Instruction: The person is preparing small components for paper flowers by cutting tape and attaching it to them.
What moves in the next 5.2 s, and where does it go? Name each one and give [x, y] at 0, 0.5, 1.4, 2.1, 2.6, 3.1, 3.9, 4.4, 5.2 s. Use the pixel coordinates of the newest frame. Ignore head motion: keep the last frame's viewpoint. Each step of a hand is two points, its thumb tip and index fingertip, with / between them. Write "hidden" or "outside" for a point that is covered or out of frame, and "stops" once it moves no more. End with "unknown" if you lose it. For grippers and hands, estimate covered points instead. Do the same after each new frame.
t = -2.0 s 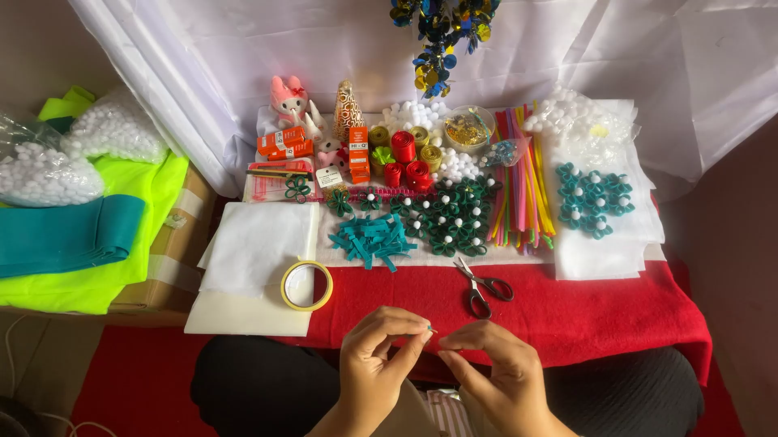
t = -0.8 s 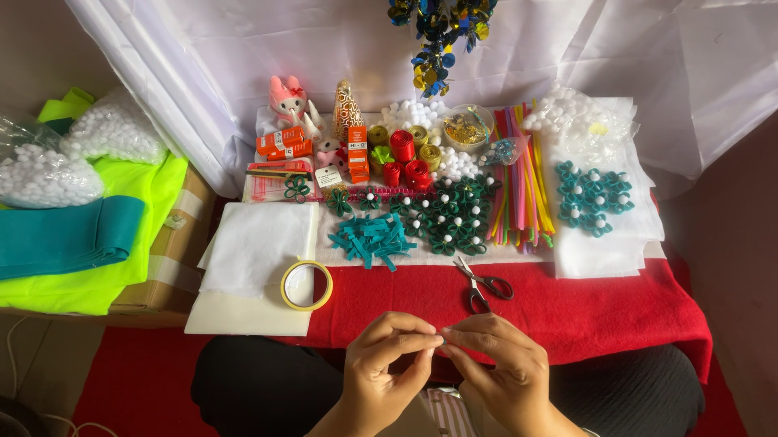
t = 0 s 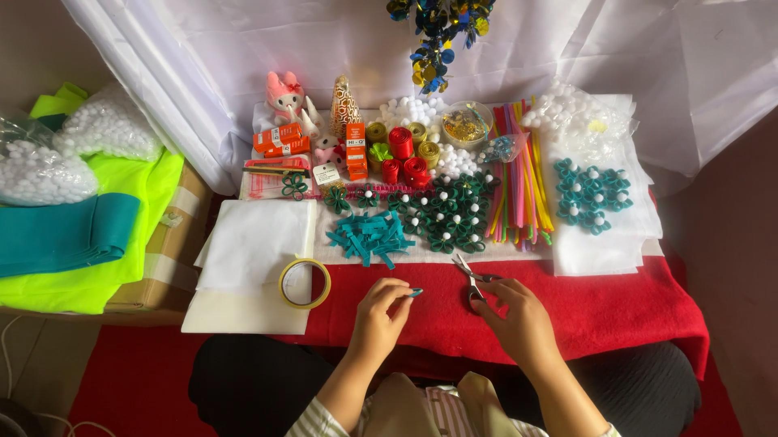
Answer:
black-handled scissors: [474, 280] [478, 291] [498, 312] [505, 353] [507, 347] [514, 384] [513, 396] stops
yellow tape roll: [304, 283] [304, 283] [383, 356] [441, 394] [441, 401] [426, 420] stops
left hand: [409, 302]/[410, 292] [379, 292]/[371, 262] [387, 410]/[392, 321] [423, 409]/[440, 368] [428, 398]/[449, 340] [411, 424]/[442, 361] outside/[442, 353] [419, 430]/[445, 359] [418, 432]/[444, 359]
right hand: [477, 305]/[480, 288] [488, 318]/[499, 293] [484, 328]/[480, 301] [463, 342]/[478, 333] [465, 341]/[478, 330] [516, 422]/[522, 387] [527, 426]/[549, 418] [530, 435]/[548, 414] outside/[549, 409]

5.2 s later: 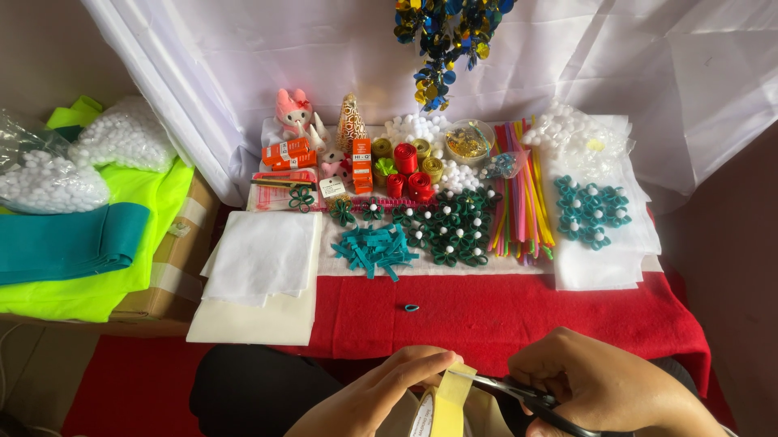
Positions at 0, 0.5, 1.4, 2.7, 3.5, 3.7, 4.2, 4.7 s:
black-handled scissors: [520, 393] [518, 394] [519, 394] [515, 391] [509, 379] [498, 355] [480, 340] [467, 362]
yellow tape roll: [438, 416] [437, 417] [438, 417] [436, 409] [436, 412] [407, 399] [319, 303] [310, 305]
small yellow tape piece: hidden hidden hidden hidden [457, 360] [451, 335] [446, 323] [430, 353]
left hand: [424, 435]/[449, 365] [426, 435]/[447, 366] [425, 422]/[450, 367] [428, 421]/[446, 361] [426, 430]/[442, 364] [396, 408]/[411, 323] [339, 308]/[307, 250] [416, 358]/[417, 346]
right hand: outside/[552, 417] [525, 431]/[543, 424] [530, 435]/[537, 426] [521, 423]/[542, 424] [510, 418]/[543, 405] [496, 393]/[521, 372] [497, 374]/[488, 331] [494, 399]/[475, 354]

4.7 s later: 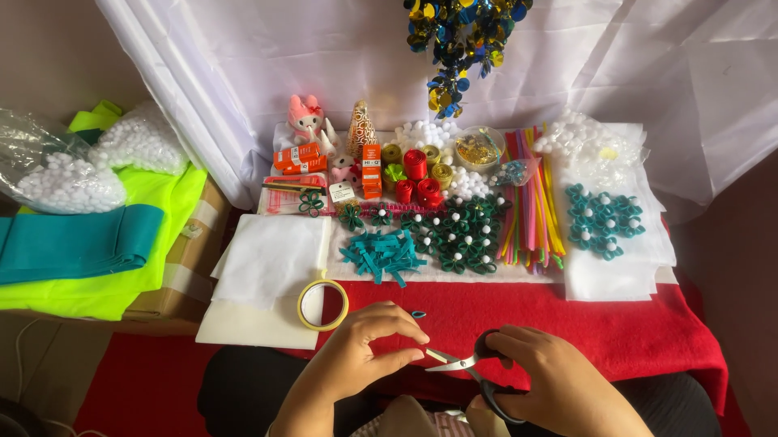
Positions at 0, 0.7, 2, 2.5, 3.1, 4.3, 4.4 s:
black-handled scissors: [473, 364] [473, 364] [463, 372] [461, 369] [459, 353] [467, 297] [467, 297]
small yellow tape piece: [435, 354] [433, 346] [425, 328] [424, 327] [415, 320] [425, 325] [432, 328]
small yellow tape snippet: hidden hidden [436, 323] [434, 320] [431, 312] [451, 275] [451, 275]
left hand: [421, 359]/[422, 347] [420, 349]/[420, 343] [409, 337]/[421, 331] [410, 337]/[420, 331] [410, 334]/[411, 324] [410, 350]/[423, 327] [417, 355]/[429, 331]
right hand: [499, 403]/[480, 356] [486, 409]/[476, 355] [460, 402]/[464, 403] [458, 399]/[465, 400] [449, 381]/[458, 371] [457, 337]/[451, 331] [450, 342]/[444, 331]

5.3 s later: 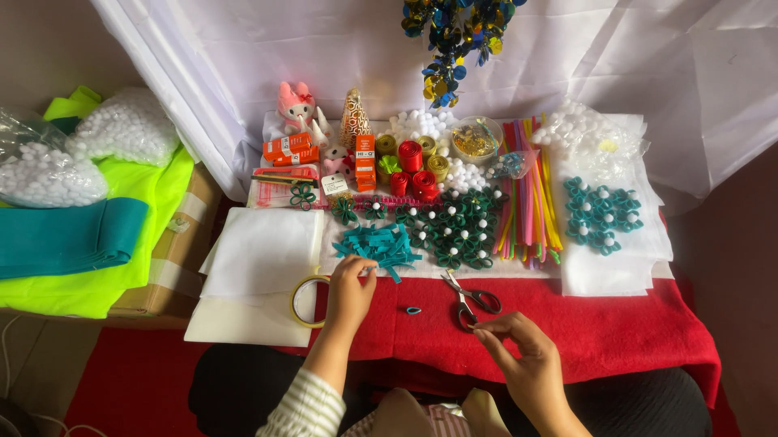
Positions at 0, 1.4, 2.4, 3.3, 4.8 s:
teal ribbon strip: hidden [350, 244] [437, 351] [449, 349] [440, 345]
small yellow tape piece: [472, 327] [471, 331] [435, 356] hidden hidden
left hand: [373, 273]/[375, 265] [354, 247]/[351, 244] [431, 346]/[426, 341] [438, 354]/[444, 346] [436, 353]/[434, 342]
right hand: [480, 338]/[479, 336] [480, 341]/[477, 337] [448, 366]/[442, 357] [456, 364]/[468, 306] [460, 363]/[466, 321]

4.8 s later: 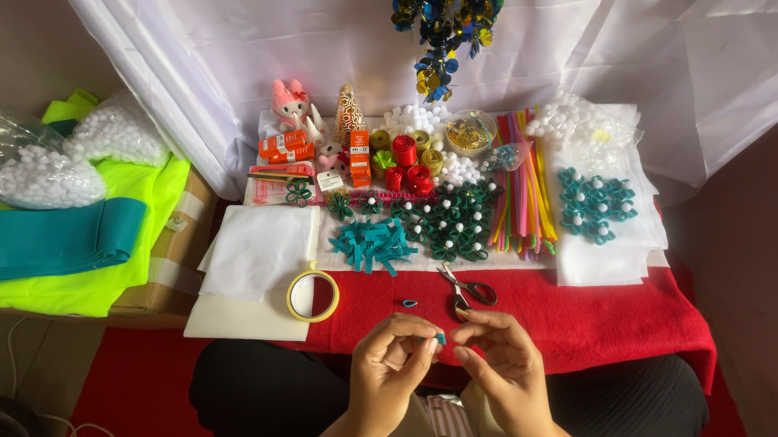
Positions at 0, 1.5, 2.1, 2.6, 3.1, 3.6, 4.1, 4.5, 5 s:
teal ribbon strip: [440, 339] [429, 342] [422, 347] [436, 340] [438, 344] stops
left hand: [436, 346]/[434, 335] [434, 352]/[432, 338] [434, 355]/[432, 341] [431, 349]/[432, 339] [431, 354]/[432, 348] [433, 365]/[438, 360] [435, 366]/[443, 359] [434, 368]/[446, 356] [431, 362]/[431, 355]
right hand: [460, 357]/[466, 315] [464, 364]/[445, 346] [460, 368]/[444, 346] [444, 362]/[444, 351] [445, 360]/[446, 349] [448, 362]/[448, 348] [444, 363]/[449, 352] [445, 366]/[448, 352] [446, 359]/[452, 344]

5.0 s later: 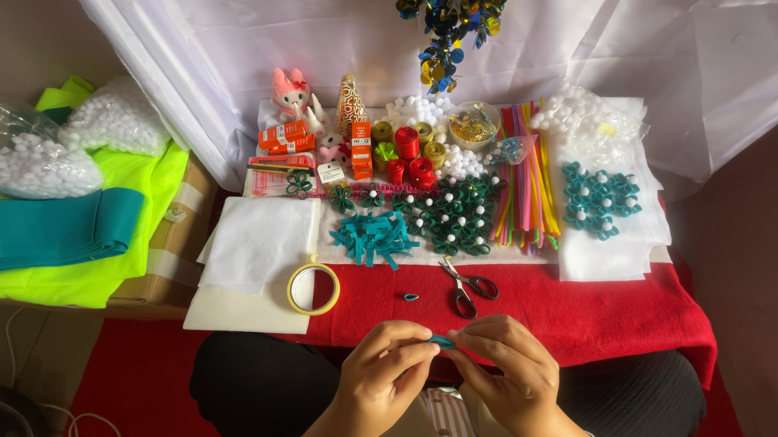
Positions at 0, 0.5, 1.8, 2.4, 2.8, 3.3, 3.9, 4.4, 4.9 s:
black-handled scissors: [464, 284] [464, 284] [473, 294] [445, 346] [445, 346] [443, 348] [472, 300] [467, 281] [461, 280]
teal ribbon strip: [442, 342] [419, 298] [404, 288] stops
small yellow tape snippet: [446, 260] [446, 260] [453, 269] [405, 326] [399, 329] [401, 333] [392, 315] [414, 320] [428, 322]
left hand: [434, 355]/[434, 348] [414, 312]/[412, 305] [380, 315]/[380, 301] [396, 327]/[408, 327] [397, 330]/[405, 331] [406, 334]/[405, 331] [391, 322]/[396, 318] [403, 329]/[418, 322] [416, 336]/[427, 327]
right hand: [449, 352]/[455, 337] [471, 310]/[479, 292] [479, 317]/[490, 292] [466, 377]/[459, 330] [466, 377]/[461, 332] [467, 380]/[458, 334] [473, 322]/[484, 294] [465, 300]/[466, 291] [439, 338]/[437, 322]

